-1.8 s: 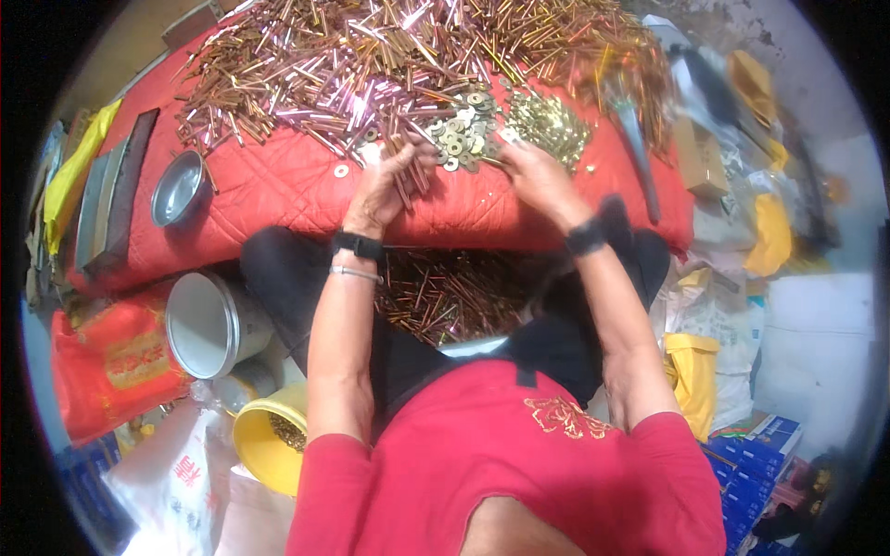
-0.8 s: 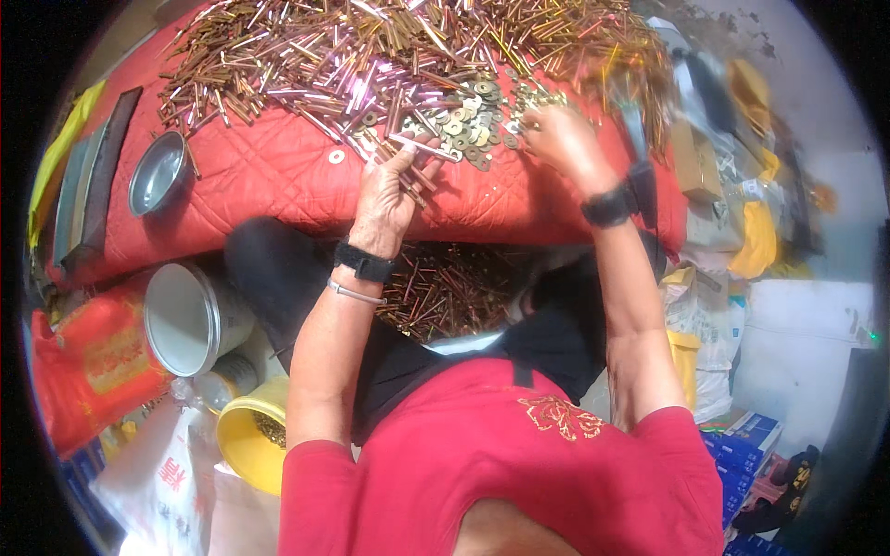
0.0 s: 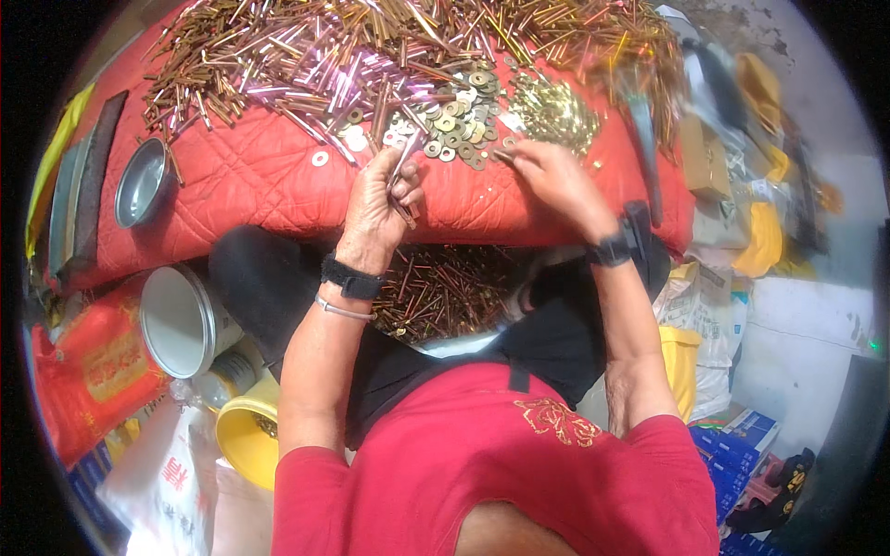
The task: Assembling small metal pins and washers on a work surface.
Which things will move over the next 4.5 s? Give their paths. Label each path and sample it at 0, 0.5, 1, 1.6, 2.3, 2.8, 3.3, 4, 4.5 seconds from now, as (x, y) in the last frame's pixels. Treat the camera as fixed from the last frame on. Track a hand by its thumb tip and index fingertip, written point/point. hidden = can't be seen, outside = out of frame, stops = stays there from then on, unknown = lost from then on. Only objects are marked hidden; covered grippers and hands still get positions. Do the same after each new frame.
bunch of copper tubes: (402, 206) (406, 211) (413, 223) (437, 219) (415, 213) (412, 221) (422, 196) (424, 227) (430, 186)
copper tube: (405, 156) (414, 154) (431, 170) (474, 214) (435, 168) (414, 184) (443, 197) (441, 209) (460, 199)
brass pin: (503, 157) (518, 147) (508, 173) (493, 214) hidden hidden hidden hidden hidden
left hand: (396, 145)/(397, 152) (408, 146)/(424, 149) (425, 158)/(449, 169) (467, 205)/(470, 223) (409, 148)/(427, 152) (413, 151)/(432, 162) (455, 169)/(462, 184) (459, 177)/(468, 202) (470, 184)/(468, 205)
right hand: (518, 159)/(510, 149) (527, 146)/(521, 142) (519, 141)/(513, 133) (514, 214)/(499, 205) (452, 124)/(454, 113) (527, 143)/(532, 139) (487, 158)/(484, 149) (502, 178)/(499, 170) (503, 167)/(496, 173)

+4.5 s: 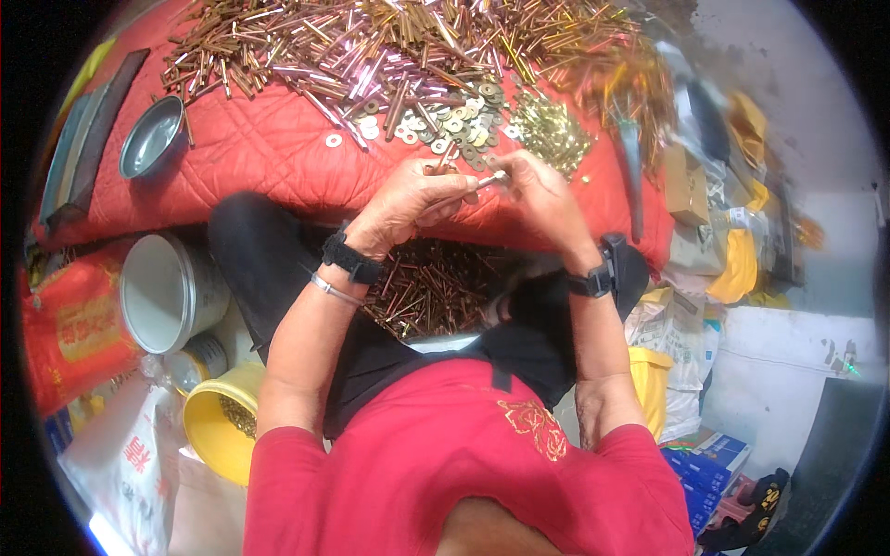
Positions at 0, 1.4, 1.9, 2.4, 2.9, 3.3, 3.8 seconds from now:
bunch of copper tubes: (437, 178) (439, 176) (445, 176) (449, 195) (412, 180) (395, 183) (414, 180)
copper tube: (462, 193) (474, 188) (470, 197) (450, 238) hidden hidden hidden
left hand: (474, 180)/(469, 200) (470, 183)/(465, 201) (475, 189)/(469, 208) (473, 214)/(465, 208) (427, 151)/(440, 152) (397, 141)/(417, 153) (419, 140)/(432, 152)
right hand: (505, 168)/(496, 175) (496, 173)/(497, 180) (485, 174)/(486, 144) (511, 153)/(491, 154) (514, 69)/(515, 57) (531, 141)/(521, 140) (505, 169)/(502, 161)

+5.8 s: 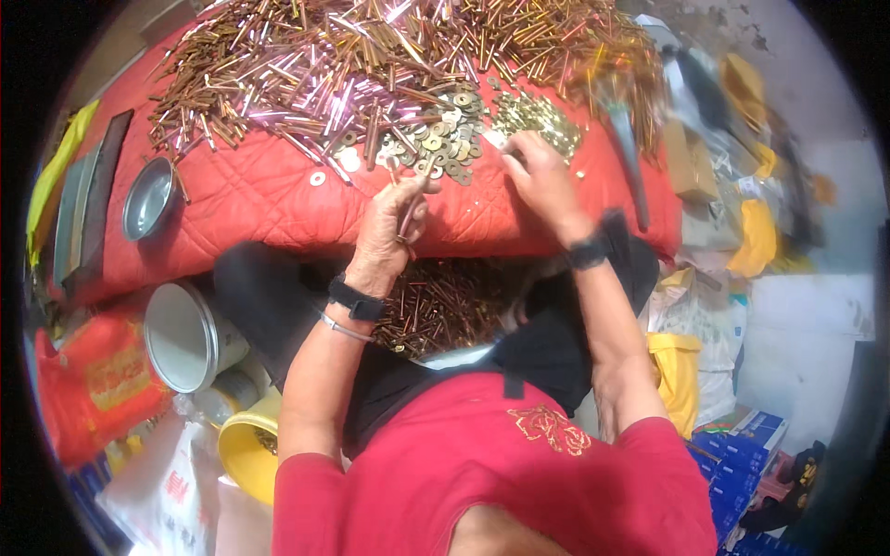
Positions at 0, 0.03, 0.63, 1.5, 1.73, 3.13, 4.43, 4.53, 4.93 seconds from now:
bunch of copper tubes: (400, 202) (404, 202) (422, 190) (417, 190) hidden hidden hidden hidden hidden
copper tube: (413, 208) (416, 209) (454, 189) (455, 190) hidden (466, 231) (439, 240) (468, 239) (438, 252)
left hand: (420, 177)/(435, 189) (424, 178)/(438, 191) (447, 190)/(458, 203) (451, 196)/(453, 208) (488, 216)/(482, 223) (458, 250)/(452, 264) (465, 267)/(458, 290) (464, 262)/(456, 286) (465, 274)/(464, 285)
right hand: (509, 158)/(508, 150) (508, 158)/(506, 149) (479, 172)/(471, 164) (474, 171)/(461, 159) (504, 170)/(491, 151) (462, 211)/(437, 201) (462, 220)/(440, 203) (468, 212)/(442, 188) (456, 240)/(432, 225)

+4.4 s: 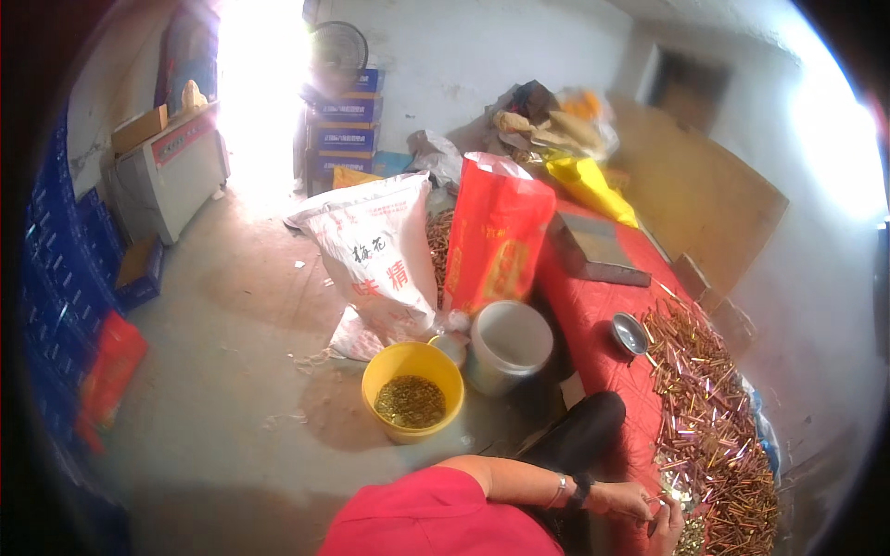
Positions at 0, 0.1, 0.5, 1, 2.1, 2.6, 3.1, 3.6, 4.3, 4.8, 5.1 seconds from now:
bunch of copper tubes: hidden hidden hidden hidden (651, 479) (653, 503) (646, 502) (643, 491) (631, 492) stops
copper tube: (654, 502) (656, 514) (638, 508) (629, 530) hidden hidden hidden hidden hidden hidden hidden
brass pin: hidden hidden hidden hidden hidden (670, 520) (657, 542) (650, 533) (664, 514) hidden hidden
metal washer: hidden hidden hidden hidden hidden (674, 506) (674, 506) (662, 520) (679, 498) hidden hidden
left hand: (649, 516)/(638, 518) (652, 514)/(639, 516) (629, 525)/(621, 528) (619, 525)/(621, 526) (665, 470)/(663, 480) (663, 504)/(666, 502) (659, 500)/(661, 497) (666, 479)/(663, 487) (664, 477)/(660, 479) (664, 485)/(660, 485) (658, 475)/(657, 481)
right hand: (663, 508)/(662, 498) (665, 510)/(669, 496) (650, 511)/(649, 500) (641, 511)/(632, 505) (705, 511)/(704, 515) (666, 527)/(670, 526) (659, 550)/(661, 548) (653, 535)/(652, 536) (664, 523)/(668, 514) (682, 498)/(685, 497) (682, 511)/(685, 509)

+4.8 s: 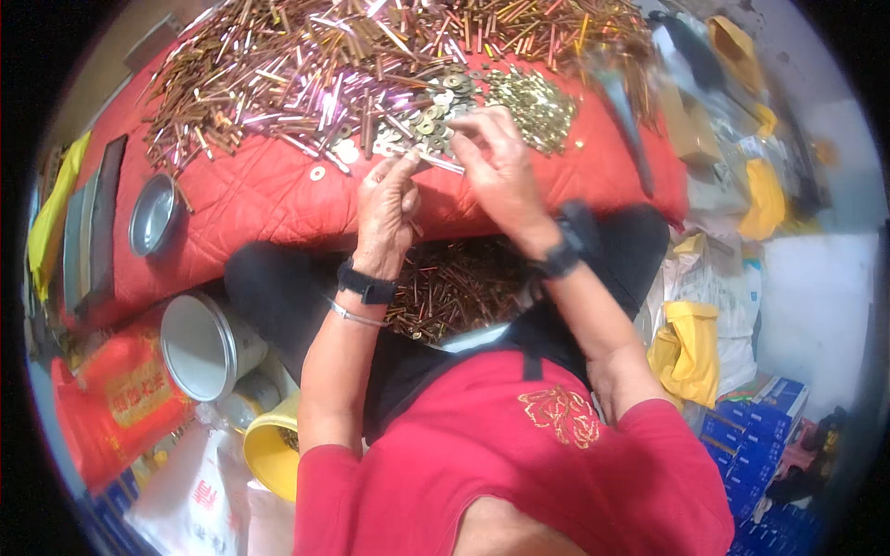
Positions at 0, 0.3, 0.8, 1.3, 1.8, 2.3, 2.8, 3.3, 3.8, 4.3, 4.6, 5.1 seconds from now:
copper tube: (439, 163) (405, 186) (409, 198) (451, 168) (467, 177) (470, 180) (470, 176) (471, 182) (468, 184) (461, 184) (459, 184) (475, 231)
left hand: (412, 155)/(410, 162) (391, 158)/(401, 156) (411, 162)/(425, 164) (444, 170)/(451, 173) (462, 179)/(464, 183) (464, 183)/(464, 187) (458, 183)/(462, 190) (462, 183)/(466, 190) (458, 185)/(463, 192) (450, 186)/(455, 193) (446, 186)/(451, 193) (468, 200)/(459, 168)
right hand: (455, 140)/(455, 130) (480, 127)/(478, 119) (514, 130)/(512, 124) (475, 150)/(468, 144) (484, 157)/(485, 161) (480, 161)/(481, 170) (476, 146)/(465, 118) (475, 152)/(465, 124) (473, 157)/(466, 132) (464, 165)/(452, 147) (462, 166)/(450, 149) (528, 160)/(522, 161)

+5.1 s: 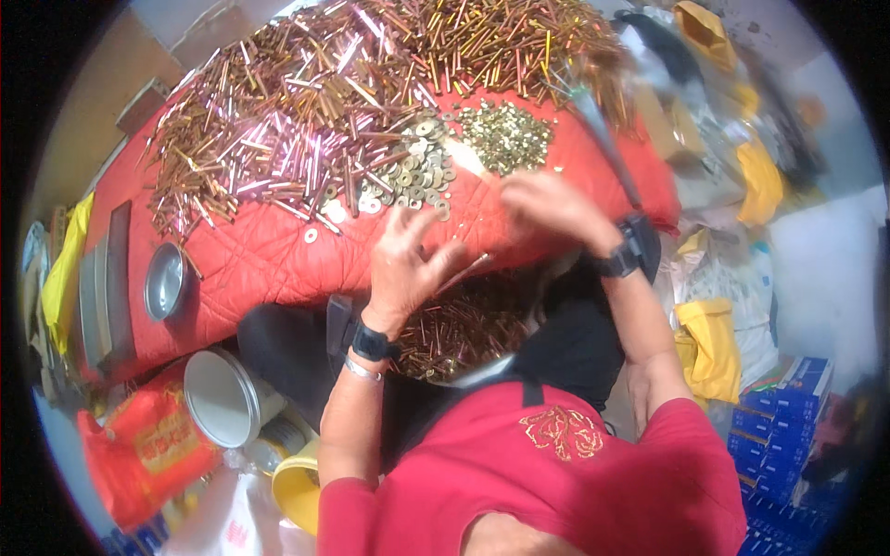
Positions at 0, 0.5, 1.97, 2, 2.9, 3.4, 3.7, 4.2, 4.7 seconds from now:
copper tube: hidden (398, 224) (397, 218) (396, 220) (446, 242) (416, 226) (382, 219) (435, 209) (434, 207)
brass pin: hidden hidden (457, 215) (458, 211) (463, 239) hidden hidden hidden hidden
left hand: (453, 245)/(440, 215) (399, 213)/(399, 203) (385, 202)/(392, 195) (385, 202)/(393, 194) (430, 237)/(431, 235) (410, 217)/(422, 217) (368, 208)/(393, 206) (423, 215)/(430, 217) (425, 214)/(432, 223)
right hand: (507, 195)/(503, 196) (467, 81)/(469, 77) (462, 214)/(458, 212) (461, 213)/(457, 212) (473, 235)/(460, 229) (420, 193)/(415, 184) (493, 170)/(501, 163) (455, 193)/(446, 193) (459, 195)/(452, 191)

